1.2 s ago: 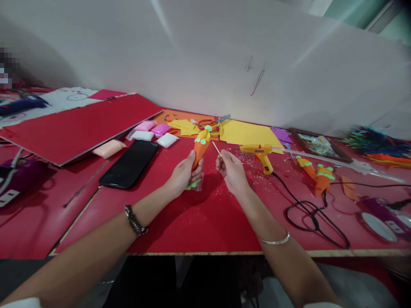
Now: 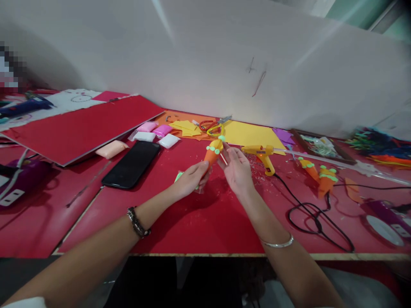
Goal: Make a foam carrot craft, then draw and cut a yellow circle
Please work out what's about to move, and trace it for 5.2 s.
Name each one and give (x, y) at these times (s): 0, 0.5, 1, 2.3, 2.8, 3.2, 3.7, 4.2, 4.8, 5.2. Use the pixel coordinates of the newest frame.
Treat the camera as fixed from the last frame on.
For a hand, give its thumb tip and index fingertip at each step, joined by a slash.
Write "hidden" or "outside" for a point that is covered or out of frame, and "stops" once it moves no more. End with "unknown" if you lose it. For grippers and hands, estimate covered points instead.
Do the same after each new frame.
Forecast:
orange foam carrot with yellow and green top: (213, 152) (213, 163) hidden (204, 156) (205, 157) (205, 157) (200, 153) (189, 147) stops
plastic packet of green clay: (180, 178) (180, 178) (180, 178) (180, 178) (180, 178) (180, 178) (180, 178) (180, 178) (191, 185) (190, 188)
left hand: (209, 162)/(207, 177) (217, 175)/(210, 166) unknown
right hand: (231, 150)/(229, 151) (218, 156)/(218, 158) (221, 154)/(222, 155) (215, 157)/(212, 155) (214, 158)/(215, 155) (213, 158)/(215, 156) (215, 158)/(214, 158) (206, 185)/(199, 185) (200, 184)/(195, 180) (194, 187)/(191, 185)

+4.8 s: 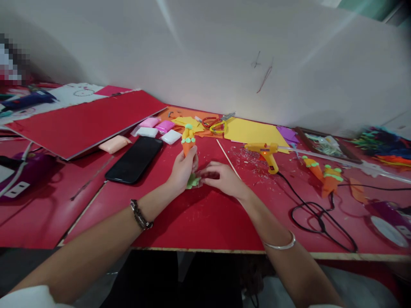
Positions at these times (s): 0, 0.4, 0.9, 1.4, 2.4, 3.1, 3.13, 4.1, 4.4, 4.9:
orange foam carrot with yellow and green top: (188, 142) (190, 143) (198, 146) stops
small green clay ball: hidden hidden hidden (215, 157) hidden (217, 156) (218, 155) (223, 152) stops
left hand: (197, 147)/(193, 160) (199, 149)/(195, 163) (206, 153)/(200, 164) (204, 151)/(200, 162) (209, 156)/(201, 165) stops
right hand: (202, 180)/(197, 176) (197, 184)/(194, 182) (203, 179)/(199, 179) (218, 157)/(215, 153) (220, 155)/(215, 156) (217, 157)/(216, 154) (217, 157)/(217, 154) (224, 152)/(219, 150) (223, 154)/(220, 150) (225, 151)/(221, 150)

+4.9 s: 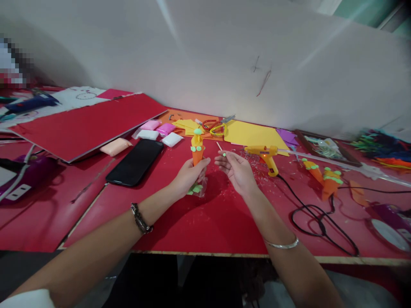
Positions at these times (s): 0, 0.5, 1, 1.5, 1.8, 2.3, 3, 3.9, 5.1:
orange foam carrot with yellow and green top: (197, 148) (197, 149) (199, 150) (206, 154) (208, 155) (209, 156) (209, 157) (175, 142) (173, 145)
small green clay ball: (224, 155) (221, 155) (217, 156) (211, 157) (210, 157) hidden hidden hidden hidden
left hand: (211, 159)/(204, 168) (211, 160)/(204, 168) (213, 161)/(205, 171) (216, 167)/(208, 182) (218, 168)/(209, 182) (219, 168)/(210, 180) (221, 170)/(211, 183) (192, 148)/(189, 161) (190, 149)/(190, 159)
right hand: (226, 154)/(222, 153) (224, 155)/(224, 154) (222, 157)/(224, 152) (217, 159)/(213, 156) (217, 158)/(213, 155) (217, 157)/(217, 149) (216, 159)/(216, 151) (207, 177)/(203, 179) (198, 181)/(196, 173)

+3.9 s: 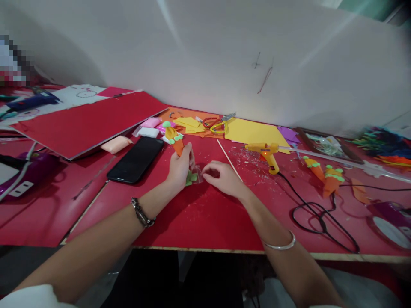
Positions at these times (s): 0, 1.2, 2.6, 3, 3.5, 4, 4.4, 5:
orange foam carrot with yellow and green top: (175, 139) (173, 143) (197, 143) stops
plastic packet of green clay: (193, 177) (193, 180) (199, 186) stops
left hand: (193, 145)/(190, 158) (191, 146)/(190, 157) (207, 152)/(208, 170) stops
right hand: (207, 175)/(204, 177) (199, 178)/(196, 170) (216, 156)/(211, 154) (216, 157)/(215, 152) (218, 157)/(217, 152) (220, 157)/(219, 151) (222, 153)/(219, 148) (223, 155)/(222, 147)

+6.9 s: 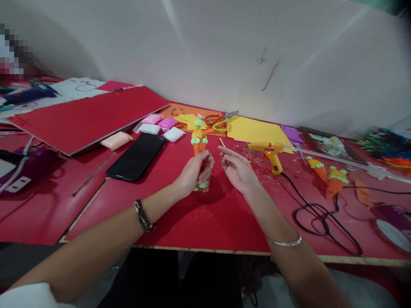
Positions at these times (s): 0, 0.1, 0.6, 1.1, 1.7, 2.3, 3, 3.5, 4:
orange foam carrot with yellow and green top: (199, 141) (199, 141) (199, 141) (199, 141) (199, 142) (200, 142) (200, 141) (201, 142) (210, 148)
left hand: (210, 150)/(210, 168) (210, 150)/(210, 168) (210, 151)/(211, 167) (210, 151)/(211, 167) (210, 151)/(211, 167) (210, 151)/(210, 169) (211, 151)/(211, 168) (211, 152)/(211, 168) (218, 160)/(218, 176)
right hand: (224, 156)/(223, 148) (224, 157)/(223, 149) (224, 157)/(222, 148) (222, 159)/(220, 150) (226, 152)/(222, 148) (228, 149)/(223, 153) (223, 154)/(221, 150) (227, 151)/(225, 149) (227, 151)/(227, 148)

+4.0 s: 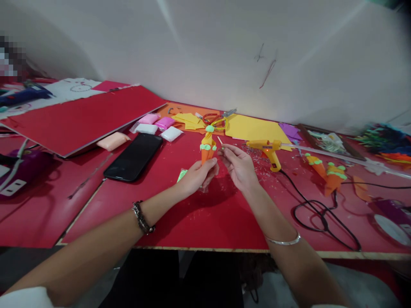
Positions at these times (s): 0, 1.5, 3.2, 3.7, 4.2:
orange foam carrot with yellow and green top: (207, 147) (214, 153) (218, 152) (211, 166) (209, 172)
left hand: (216, 159)/(217, 175) (221, 165)/(218, 181) (222, 167)/(217, 174) (218, 173)/(217, 170) (214, 177)/(212, 172)
right hand: (225, 150)/(224, 146) (219, 154)/(219, 141) (216, 159)/(219, 139) (199, 178)/(200, 156) (199, 179)/(196, 165)

